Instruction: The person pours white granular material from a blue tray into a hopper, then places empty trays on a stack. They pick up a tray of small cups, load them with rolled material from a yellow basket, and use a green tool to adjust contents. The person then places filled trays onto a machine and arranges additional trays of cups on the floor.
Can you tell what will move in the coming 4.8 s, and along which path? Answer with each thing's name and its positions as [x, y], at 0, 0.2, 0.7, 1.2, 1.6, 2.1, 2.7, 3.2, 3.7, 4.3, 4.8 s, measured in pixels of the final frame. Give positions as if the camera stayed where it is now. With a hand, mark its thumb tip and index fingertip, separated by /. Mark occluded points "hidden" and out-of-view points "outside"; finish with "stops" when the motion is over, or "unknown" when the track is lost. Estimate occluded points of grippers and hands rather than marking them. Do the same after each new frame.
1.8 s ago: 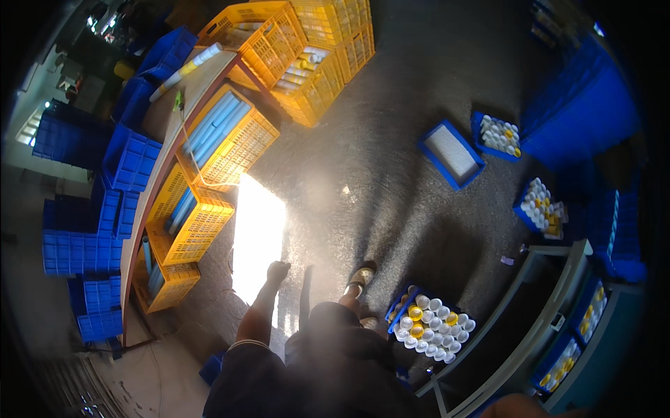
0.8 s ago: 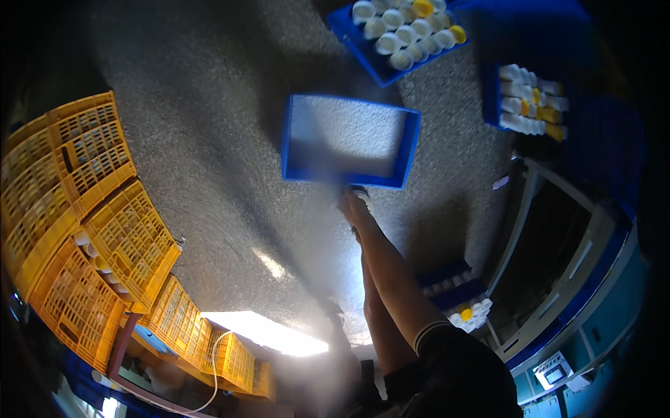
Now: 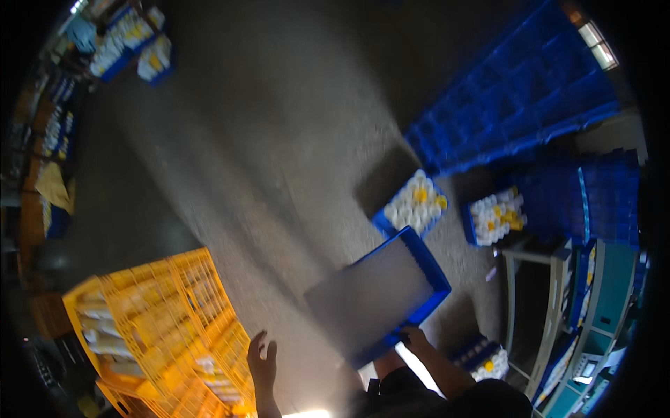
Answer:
blue plastic tray (large load of white granules): [377, 296] [332, 213] [332, 25] outside outside [512, 23] [568, 79] [592, 120] [616, 157] [636, 190] [636, 204]
left hand: [279, 351]/[269, 341] [284, 195]/[259, 169] [278, 11]/[276, 10] outside outside outside [566, 60]/[570, 66] [594, 100]/[597, 105] [621, 139]/[622, 145] unknown
right hand: [395, 334]/[395, 328] [375, 260]/[377, 254] [391, 12]/[396, 19] outside outside [533, 25]/[532, 35] [581, 77]/[578, 86] [603, 120]/[602, 131] [627, 151]/[626, 163] unknown

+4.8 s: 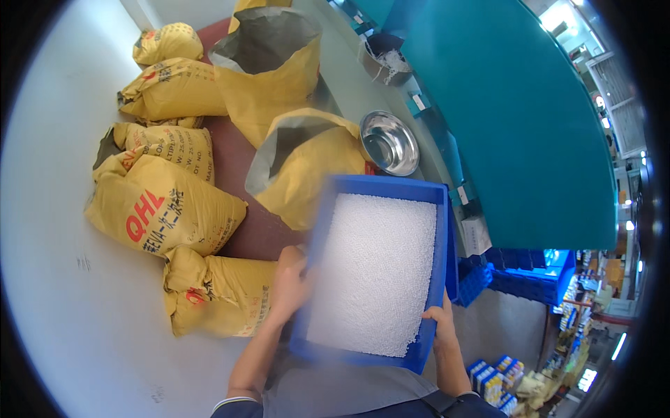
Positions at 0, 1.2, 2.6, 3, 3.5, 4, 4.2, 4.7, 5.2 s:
blue plastic tray (large load of white granules): [372, 272] [400, 229] [319, 165] [307, 163] [308, 175] [297, 162] [314, 164] [329, 164] [400, 134]
open yellow sack: [304, 167] [297, 183] [275, 196] [278, 196] [282, 202] [278, 198] [278, 197] [291, 185] [283, 175]
left hand: [314, 268]/[311, 255] [335, 259]/[338, 244] [336, 239]/[337, 242] [336, 236]/[337, 240] [336, 224]/[339, 229] [322, 225]/[325, 231] [323, 229]/[326, 234] [317, 228]/[319, 232] [279, 214]/[277, 208]
right hand: [427, 313]/[429, 280] [479, 205]/[451, 178] [301, 139]/[306, 105] [282, 144]/[295, 107] [295, 164]/[292, 114] [305, 181]/[281, 121] [320, 187]/[298, 126] [339, 197]/[319, 124] [446, 124]/[463, 106]

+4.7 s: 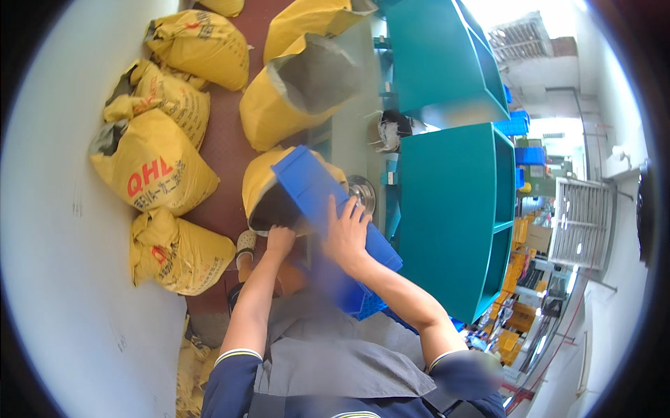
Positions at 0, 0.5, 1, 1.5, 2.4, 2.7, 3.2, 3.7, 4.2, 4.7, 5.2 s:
blue plastic tray (large load of white granules): [330, 222] [374, 216] [289, 190] [257, 181] [263, 153] [273, 153] [334, 165] [332, 178] [310, 163] [312, 169] [299, 167]
blue plastic tray (small load of white granules): [368, 303] [368, 303] [368, 303] [320, 277] [316, 263] [328, 285] [376, 409] [508, 351] [531, 306] [532, 301] [554, 248]
open yellow sack: [274, 193] [276, 189] [332, 205] stops
left hand: [288, 237]/[288, 240] [269, 222]/[267, 215] [242, 213]/[239, 198] [215, 196]/[215, 178] [217, 158]/[222, 144] [228, 159]/[232, 148] [287, 167]/[296, 157] [278, 179]/[290, 168] [250, 183]/[260, 164] [250, 190]/[260, 171] [236, 198]/[244, 178]
right hand: [327, 241]/[334, 196] [401, 227]/[417, 211] [340, 206]/[326, 209] [315, 314]/[318, 331] [296, 296]/[290, 308] [303, 325]/[298, 325] outside [508, 405]/[506, 405] [534, 365]/[537, 367] [535, 359]/[528, 362] [564, 311]/[567, 311]

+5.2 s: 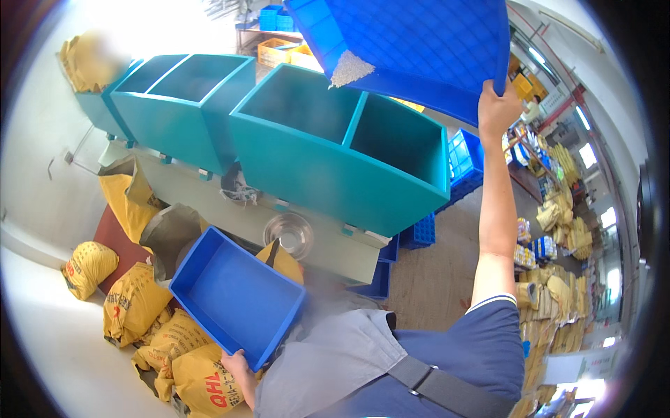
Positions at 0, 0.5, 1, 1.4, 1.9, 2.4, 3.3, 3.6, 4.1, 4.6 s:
blue plastic tray (large load of white granules): [238, 296] [226, 312] [225, 315] [213, 311] [129, 226] [439, 171] [387, 312] [388, 325] [411, 328] [403, 350]
blue plastic tray (small load of white granules): [408, 50] [341, 21] [403, 70] [494, 208] [430, 336] [380, 355] [393, 372] [371, 373] stops
left hand: [242, 352]/[231, 339] [243, 364]/[233, 355] [241, 368]/[228, 359] [221, 363]/[210, 354] [156, 314]/[143, 311] [396, 195]/[388, 173] [378, 282]/[381, 277] [407, 328]/[404, 326] [387, 344]/[391, 340] [412, 355]/[412, 352]
right hand: [491, 77]/[494, 69] [431, 54]/[433, 17] [477, 94]/[483, 89] [488, 264]/[489, 266] [422, 362]/[422, 365] [368, 388]/[368, 390] [369, 382]/[362, 379] [356, 366]/[345, 364] [377, 365]/[354, 355] [258, 313]/[240, 309]

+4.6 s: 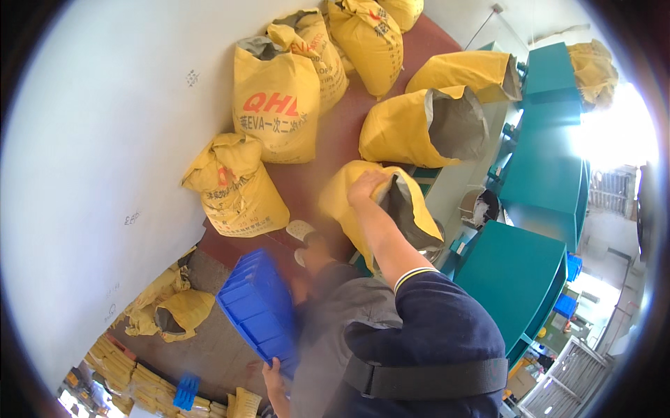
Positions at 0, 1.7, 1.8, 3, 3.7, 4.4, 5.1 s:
blue plastic tray (large load of white granules): [281, 345] [243, 295] [243, 293] [425, 188] [455, 184] [385, 284] [349, 403]
blue plastic tray (small load of white granules): [251, 296] [180, 240] [180, 240] [350, 215] [383, 228] [242, 256] [270, 397]
limp yellow sack: hidden [379, 142] [379, 134] outside outside outside hidden
left hand: [275, 356]/[274, 352] [192, 277]/[200, 281] [194, 274]/[201, 278] [395, 221]/[394, 226] [420, 213]/[417, 219] [310, 276]/[311, 276] [308, 398]/[320, 396]
right hand: [358, 191]/[367, 171] [457, 204]/[453, 199] [470, 197]/[466, 192] outside outside [345, 73]/[321, 71] [229, 277]/[223, 278]

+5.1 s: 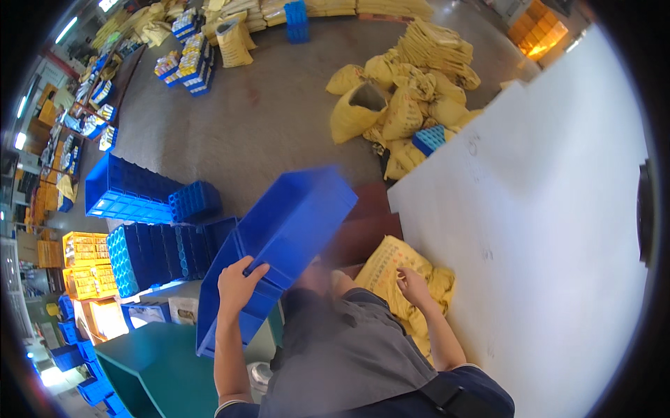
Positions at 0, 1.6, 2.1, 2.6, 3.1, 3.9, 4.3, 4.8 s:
blue plastic tray (large load of white granules): [228, 303] [175, 128] [140, 135] [112, 154] [95, 196] [89, 271] [84, 323] [79, 352]
blue plastic tray (small load of white granules): [296, 219] [168, 116] [130, 121] [105, 144] [87, 191] [72, 283] [70, 313] [80, 334]
left hand: [267, 267]/[254, 274] [168, 126]/[169, 129] [135, 125]/[138, 129] [109, 144]/[110, 148] [91, 189]/[93, 192] [87, 271]/[89, 273] [83, 318]/[83, 319] [79, 356]/[80, 357]
right hand: [399, 282]/[400, 272] [151, 52]/[150, 47] [127, 114]/[122, 115] [104, 141]/[104, 141] [87, 186]/[85, 186] [69, 278]/[69, 277] [67, 308]/[66, 306] [84, 331]/[81, 329]

